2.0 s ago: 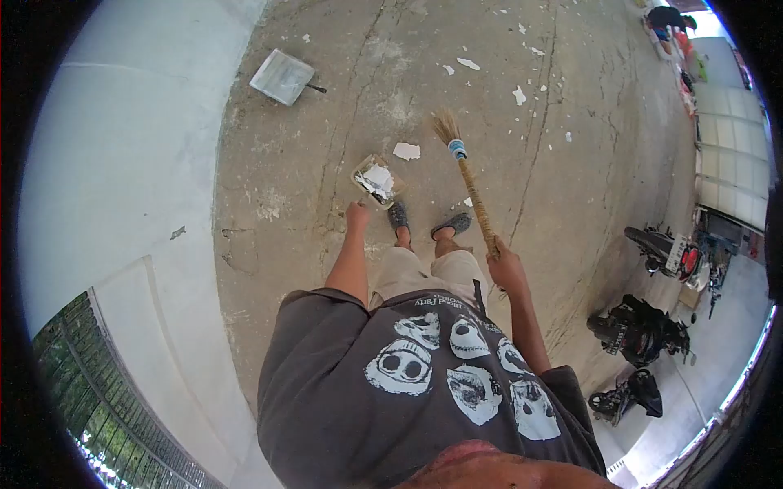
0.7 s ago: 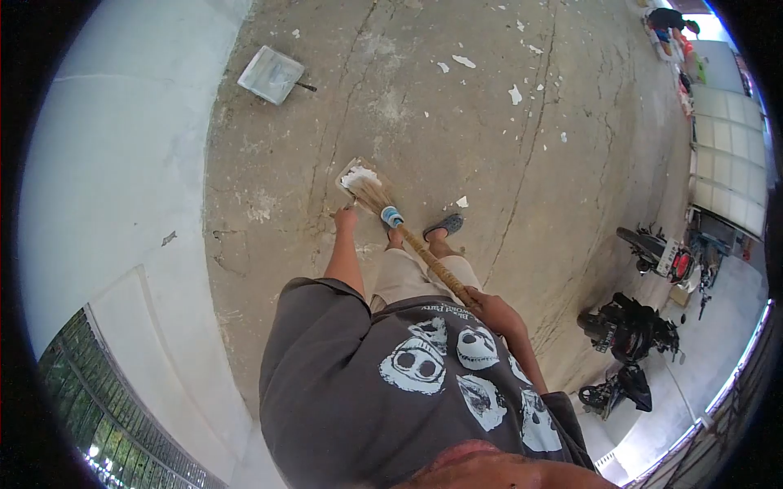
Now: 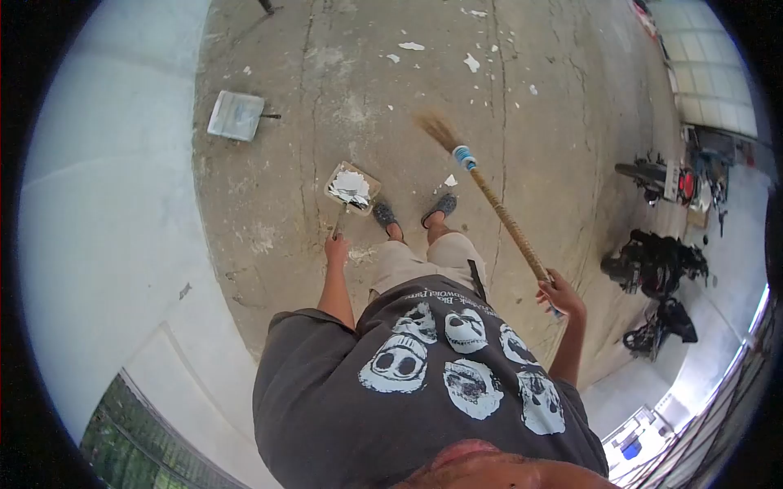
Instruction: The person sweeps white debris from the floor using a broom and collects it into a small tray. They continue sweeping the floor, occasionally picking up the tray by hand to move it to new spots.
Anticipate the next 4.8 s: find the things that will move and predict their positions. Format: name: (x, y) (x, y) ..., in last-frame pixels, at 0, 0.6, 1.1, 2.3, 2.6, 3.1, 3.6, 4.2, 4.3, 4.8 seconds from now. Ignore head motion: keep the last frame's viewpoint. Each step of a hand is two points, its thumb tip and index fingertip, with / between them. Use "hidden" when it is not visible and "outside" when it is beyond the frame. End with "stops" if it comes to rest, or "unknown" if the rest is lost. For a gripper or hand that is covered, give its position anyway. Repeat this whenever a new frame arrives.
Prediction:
straw broom with blue band: (482, 186) (535, 249) (541, 242) (524, 266) (503, 282) (541, 240) (520, 232) (502, 265) (508, 263) (495, 263)
beige long-handled dustpan tray: (351, 188) (414, 182) (454, 210) (433, 219) (428, 220) (428, 222) (421, 209) (411, 203) (413, 206) (415, 213)
left hand: (340, 233)/(338, 232) (387, 205)/(378, 206) (432, 235)/(422, 236) (420, 252)/(414, 250) (422, 245)/(414, 247) (404, 249)/(397, 248) (403, 245)/(395, 238) (399, 231)/(397, 236) (401, 235)/(398, 240) (403, 252)/(398, 254)
right hand: (540, 284)/(542, 274) (535, 313)/(541, 304) (542, 306)/(548, 294) (535, 324)/(536, 314) (537, 335)/(536, 318) (550, 300)/(552, 288) (533, 298)/(537, 281) (548, 321)/(544, 304) (556, 323)/(552, 306) (521, 326)/(523, 307)

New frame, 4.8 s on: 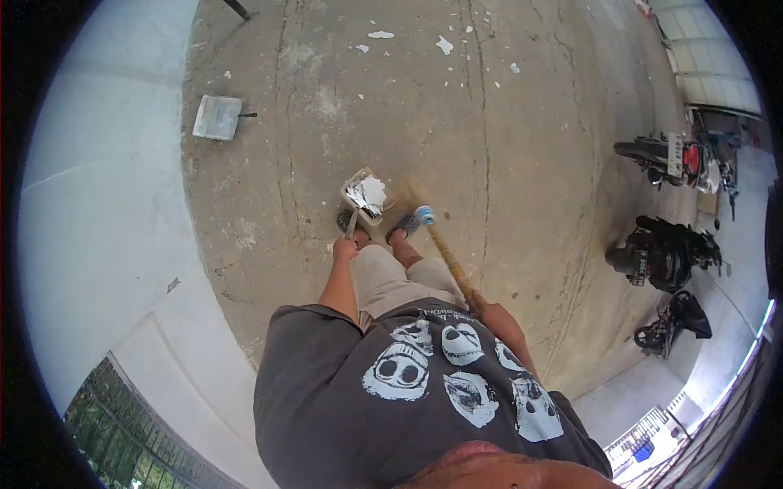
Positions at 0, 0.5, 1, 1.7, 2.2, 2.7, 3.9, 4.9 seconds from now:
straw broom with blue band: (438, 241) (469, 239) (508, 232) (489, 255) (478, 229) (449, 178) (439, 10) outside
beige long-handled dustpan tray: (366, 196) (364, 200) (372, 203) (371, 190) (347, 153) (317, 118) (329, 53) (323, 14)
left hand: (353, 237)/(350, 240) (349, 237)/(345, 241) (334, 247)/(340, 252) (335, 220)/(343, 224) (320, 173)/(320, 179) (305, 145)/(305, 152) (306, 92)/(314, 96) (309, 31)/(306, 40)
right hand: (472, 316)/(478, 294) (523, 327)/(526, 302) (515, 291)/(517, 281) (488, 320)/(488, 314) (481, 275)/(482, 273) (490, 213)/(487, 213) (470, 53)/(475, 59) (445, 4)/(456, 12)

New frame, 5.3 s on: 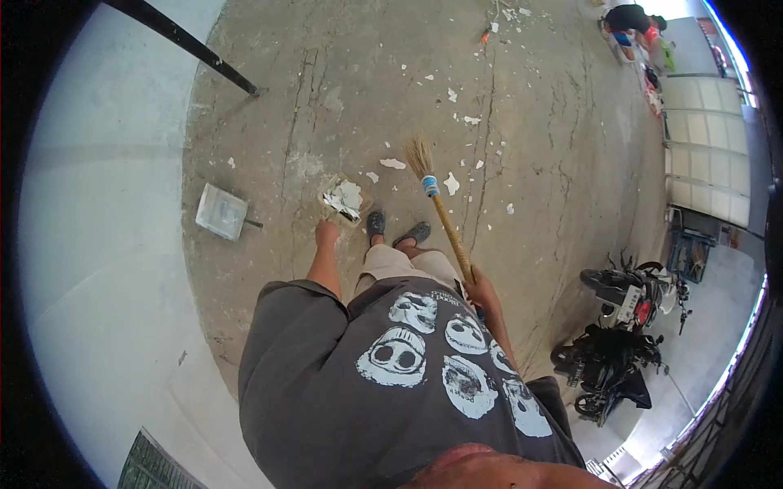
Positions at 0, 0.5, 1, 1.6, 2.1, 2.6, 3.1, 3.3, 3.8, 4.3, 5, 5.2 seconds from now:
straw broom with blue band: (440, 211) (407, 245) (447, 219) (426, 214) (411, 239) (414, 217) (403, 230) (401, 240) (393, 258) (422, 246) (440, 227) (417, 219)
beige long-handled dustpan tray: (344, 200) (342, 199) (344, 200) (337, 209) (336, 213) (334, 216) (323, 229) (324, 231) (323, 231) (326, 232) (332, 225) (332, 231)
left hand: (331, 221)/(327, 224) (335, 215)/(331, 216) (333, 221)/(328, 224) (322, 243)/(316, 246) (325, 234)/(321, 237) (319, 249)/(311, 252) (317, 267)/(309, 267) (320, 267)/(311, 267) (324, 260)/(317, 260) (319, 276)/(311, 273) stops
right hand: (464, 282)/(472, 268) (471, 297)/(460, 275) (492, 293)/(498, 269) (462, 284)/(469, 271) (474, 300)/(472, 277) (464, 288)/(468, 265) (457, 299)/(460, 275) (448, 299)/(452, 285) (458, 307)/(456, 287) (493, 305)/(493, 281) (480, 300)/(486, 280) (460, 289)/(465, 268)

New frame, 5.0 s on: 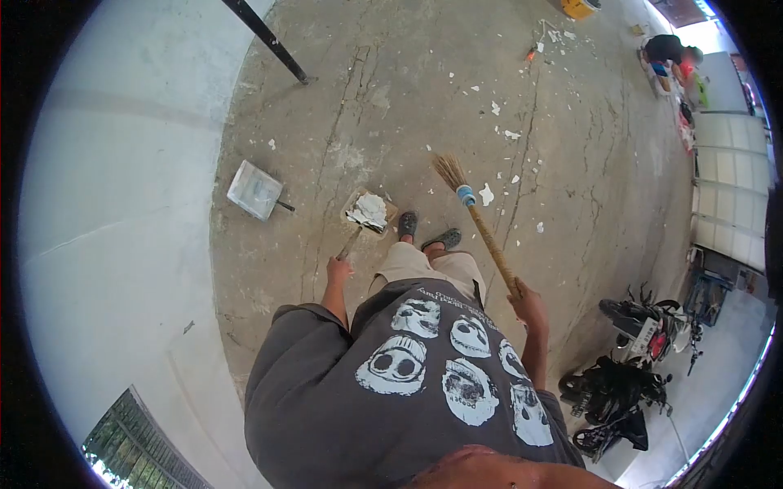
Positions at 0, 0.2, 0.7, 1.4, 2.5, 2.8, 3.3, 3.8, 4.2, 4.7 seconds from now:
straw broom with blue band: (478, 221) (457, 210) (421, 250) (456, 207) (439, 297) (419, 312) (423, 324) (394, 336) (402, 327) (386, 316)
beige long-handled dustpan tray: (368, 211) (366, 219) (361, 230) (362, 229) (356, 252) (344, 258) (312, 269) (292, 284) (293, 278) (297, 275)
left hand: (344, 257)/(343, 259) (347, 258)/(345, 259) (360, 261)/(351, 260) (356, 289)/(348, 282) (307, 281)/(314, 290) (295, 285)/(304, 293) (276, 300)/(282, 307) (270, 302)/(274, 303) (267, 300)/(271, 302) (264, 297)/(267, 300)
right hand: (509, 298)/(517, 280) (491, 285)/(498, 265) (482, 297)/(481, 277) (511, 268)/(512, 246) (442, 360)/(450, 351) (436, 378)/(444, 369) (424, 390)/(434, 383) (413, 398)/(424, 391) (399, 393)/(409, 388) (384, 369)/(395, 364)

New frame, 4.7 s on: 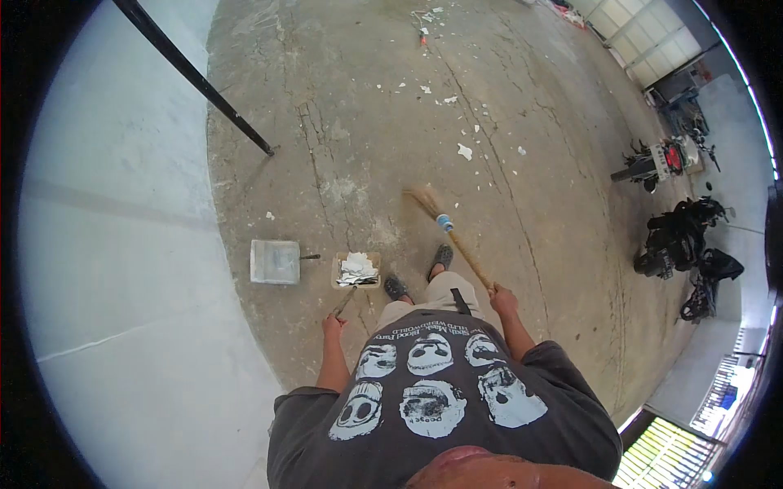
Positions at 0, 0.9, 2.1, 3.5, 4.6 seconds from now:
straw broom with blue band: (456, 241) (475, 242) (513, 205) (513, 219) (500, 238)
beige long-handled dustpan tray: (356, 270) (391, 246) (448, 205) (438, 213) (421, 210)
left hand: (334, 312)/(339, 315) (363, 277)/(365, 280) (438, 232)/(436, 240) (435, 240)/(431, 246) (405, 221)/(396, 223)
right hand: (489, 291)/(495, 284) (520, 301)/(526, 292) (556, 247)/(557, 244) (564, 249)/(563, 253) (508, 288)/(512, 289)

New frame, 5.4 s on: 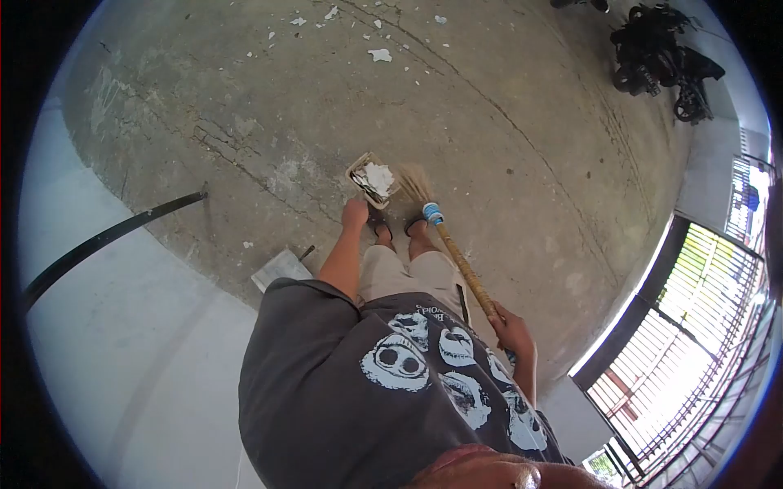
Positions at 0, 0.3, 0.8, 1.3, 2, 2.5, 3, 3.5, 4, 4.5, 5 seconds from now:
straw broom with blue band: (448, 241) (462, 233) (423, 240) (404, 244) (402, 244) (398, 252) (405, 258) (414, 261) (447, 244) (481, 235) (490, 168)
beige long-handled dustpan tray: (373, 180) (363, 182) (353, 184) (351, 183) (347, 186) (341, 182) (341, 178) (339, 184) (340, 192) (347, 191) (357, 169)
left hand: (362, 202)/(358, 205) (345, 210)/(340, 213) (346, 210)/(340, 210) (349, 207)/(340, 206) (335, 219)/(330, 217) (330, 222)/(326, 221) (335, 225)/(331, 223) (335, 228)/(336, 230) (347, 244)/(352, 257) (333, 247)/(336, 258) (330, 225)/(335, 237)
right hand: (492, 320)/(496, 305) (495, 307)/(499, 292) (459, 312)/(465, 296) (455, 316)/(459, 296) (472, 326)/(472, 302) (479, 333)/(478, 309) (481, 335)/(480, 312) (494, 344)/(495, 321) (499, 332)/(502, 314) (492, 323)/(497, 316) (506, 258)/(513, 250)

